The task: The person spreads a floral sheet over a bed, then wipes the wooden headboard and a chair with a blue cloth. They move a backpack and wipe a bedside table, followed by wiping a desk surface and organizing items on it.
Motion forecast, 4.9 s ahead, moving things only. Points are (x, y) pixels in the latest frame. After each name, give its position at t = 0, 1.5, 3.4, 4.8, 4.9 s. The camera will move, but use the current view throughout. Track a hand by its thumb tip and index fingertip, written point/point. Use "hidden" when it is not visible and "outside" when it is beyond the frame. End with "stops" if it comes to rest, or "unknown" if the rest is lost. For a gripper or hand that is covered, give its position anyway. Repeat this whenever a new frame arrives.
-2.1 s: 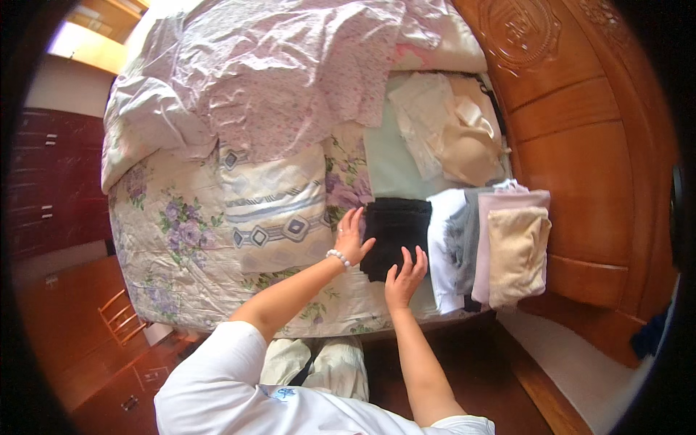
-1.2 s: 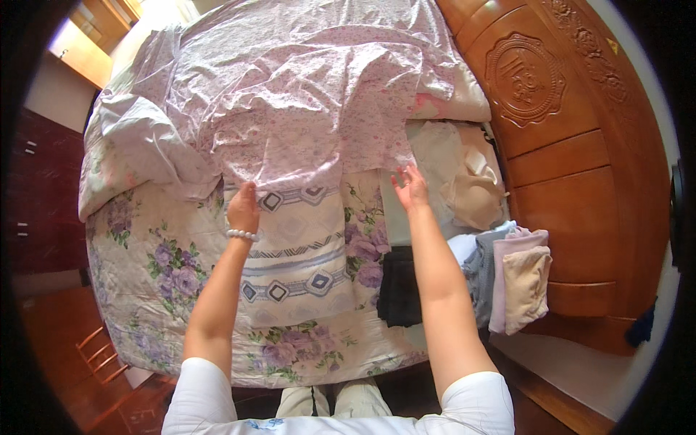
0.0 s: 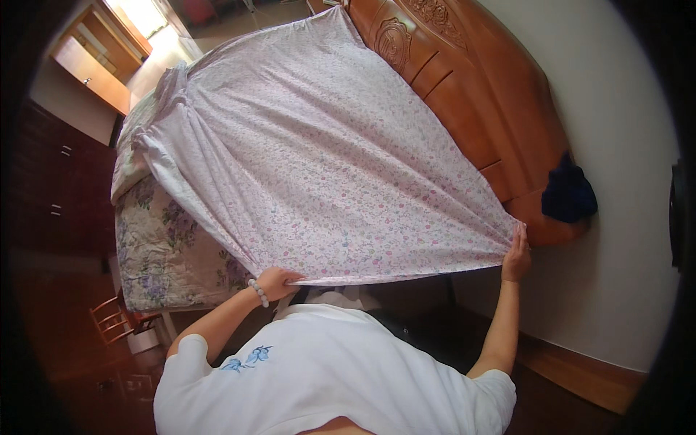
pale pink floral sheet: (321, 163) (311, 160) (265, 140) (233, 142) (220, 150)
left hand: (297, 289)/(305, 278) (293, 305)/(305, 300) (224, 301)/(228, 298) (183, 213)/(188, 212) (175, 221)/(181, 222)
right hand: (519, 242)/(517, 226) (442, 164)/(441, 156) (276, 225)/(273, 215) (199, 215)/(204, 210) (184, 237)/(185, 235)

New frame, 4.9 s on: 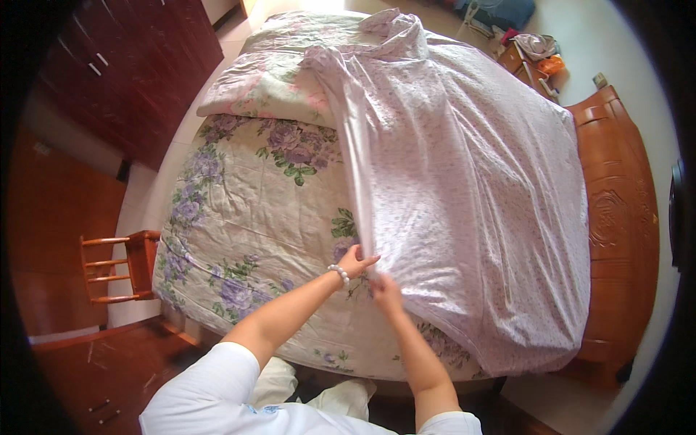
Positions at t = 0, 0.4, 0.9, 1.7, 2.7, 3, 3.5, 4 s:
pale pink floral sheet: (462, 196) (453, 220) (419, 240) (398, 265) (385, 269) (389, 257) (382, 243) (302, 228)
left hand: (378, 258)/(364, 249) (293, 215)/(280, 198) (211, 282)/(210, 281) (205, 306)/(203, 298) (201, 311)/(201, 309) (201, 323)/(202, 324) (245, 231)/(232, 214) (153, 220)/(153, 215)
right hand: (373, 283)/(377, 280) (307, 350)/(304, 344) (291, 387)/(282, 380) (341, 378)/(343, 377) (388, 387)/(386, 390) (390, 384)/(387, 384) (357, 364)/(359, 359) (222, 315)/(224, 298)

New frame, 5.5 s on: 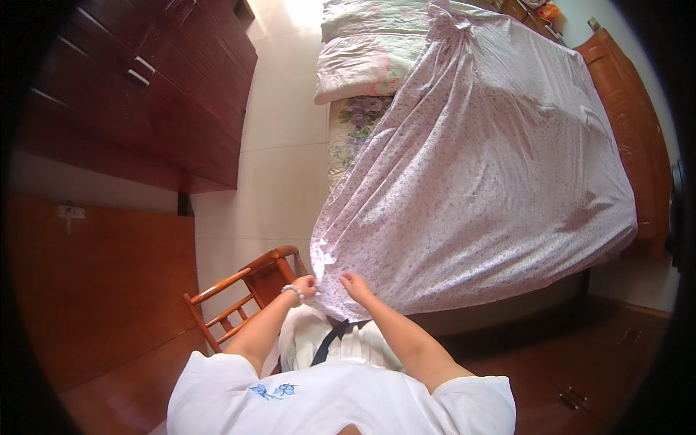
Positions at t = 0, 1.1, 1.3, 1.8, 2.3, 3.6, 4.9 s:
pale pink floral sheet: (484, 169) (490, 164) (478, 172) (449, 156) (470, 94) (443, 62) (431, 40)
left hand: (313, 290)/(314, 289) (402, 144)/(398, 149) (374, 103)/(374, 108) (315, 106)/(321, 114) (349, 102)/(351, 111) (327, 16)/(332, 26) outside
right hand: (340, 280)/(343, 280) (313, 296)/(313, 296) (315, 292)/(314, 292) (309, 292)/(312, 290) (334, 123)/(344, 118) (310, 107)/(309, 115) (309, 66)/(306, 66)

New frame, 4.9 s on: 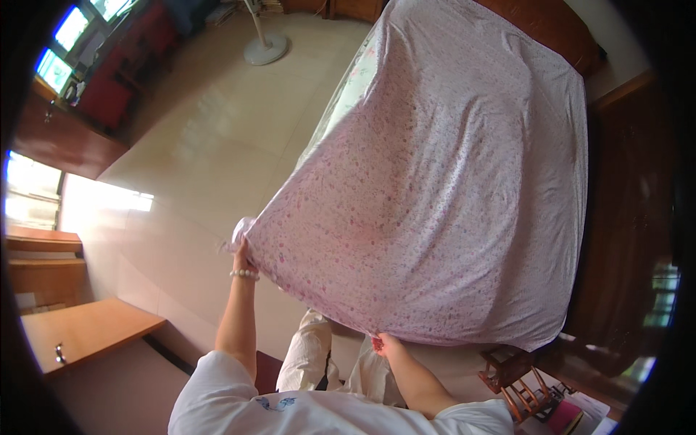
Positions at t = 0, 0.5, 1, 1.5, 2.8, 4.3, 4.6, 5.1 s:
pale pink floral sheet: (446, 185) (422, 196) (428, 220) (436, 228) (462, 221) (474, 239) (476, 243) (471, 247)
left hand: (247, 234)/(257, 230) (242, 248)/(239, 251) (264, 279)/(280, 288) (342, 306)/(351, 306) (428, 325)/(428, 326) (465, 345)/(463, 346) stops
right hand: (376, 331)/(374, 335) (371, 332)/(367, 334) (419, 346)/(412, 341) (455, 345)/(450, 334) (451, 345)/(445, 339) (468, 321)/(457, 319) (454, 335)/(443, 334) (405, 352)/(400, 349)

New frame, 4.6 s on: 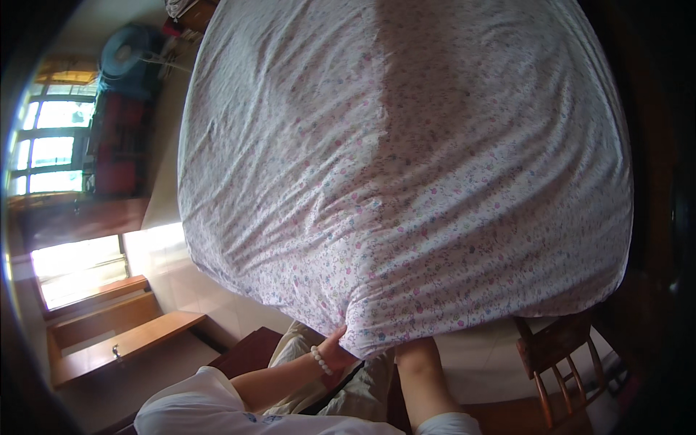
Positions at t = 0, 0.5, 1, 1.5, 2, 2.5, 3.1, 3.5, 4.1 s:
pale pink floral sheet: (397, 163) (383, 172) (346, 163) (346, 163) (263, 133) (264, 135) (248, 169) (243, 172) (393, 136)
smartphone: hidden hidden (276, 329) (237, 307) (218, 290) hidden hidden hidden hidden
left hand: (344, 326)/(371, 326) (352, 327)/(372, 329) (264, 308)/(249, 305) (230, 300)/(238, 301) (212, 282)/(218, 284) (214, 257)/(222, 252) (180, 268)/(179, 262) (180, 245)/(174, 240) (312, 299)/(313, 286)
right hand: (416, 301)/(407, 299) (330, 325)/(338, 320) (280, 334)/(281, 320) (219, 288)/(214, 279) (195, 264)/(190, 257) (164, 269)/(162, 254) (181, 281)/(182, 267) (189, 275)/(185, 271) (418, 343)/(425, 329)

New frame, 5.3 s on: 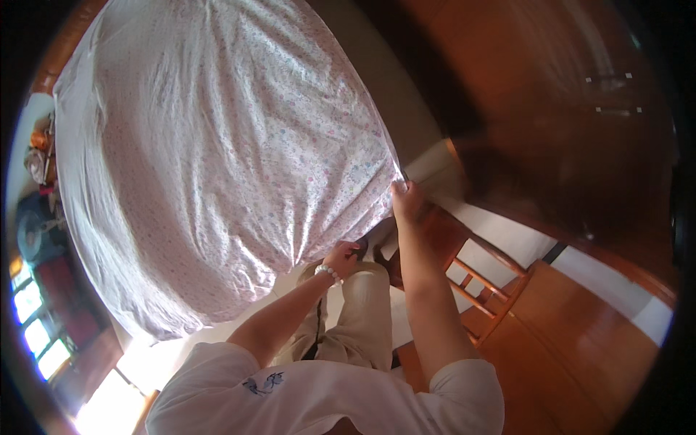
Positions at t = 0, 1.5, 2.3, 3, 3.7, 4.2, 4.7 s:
pale pink floral sheet: (217, 158) (207, 125) (185, 117) stops
left hand: (358, 256)/(358, 249) (363, 208)/(364, 203) (387, 181)/(383, 177) (344, 106)/(339, 108) (330, 87)/(331, 88) outside outside
right hand: (393, 183)/(407, 182) (376, 121)/(382, 118) (376, 77)/(375, 72) outside/(311, 0) outside outside outside

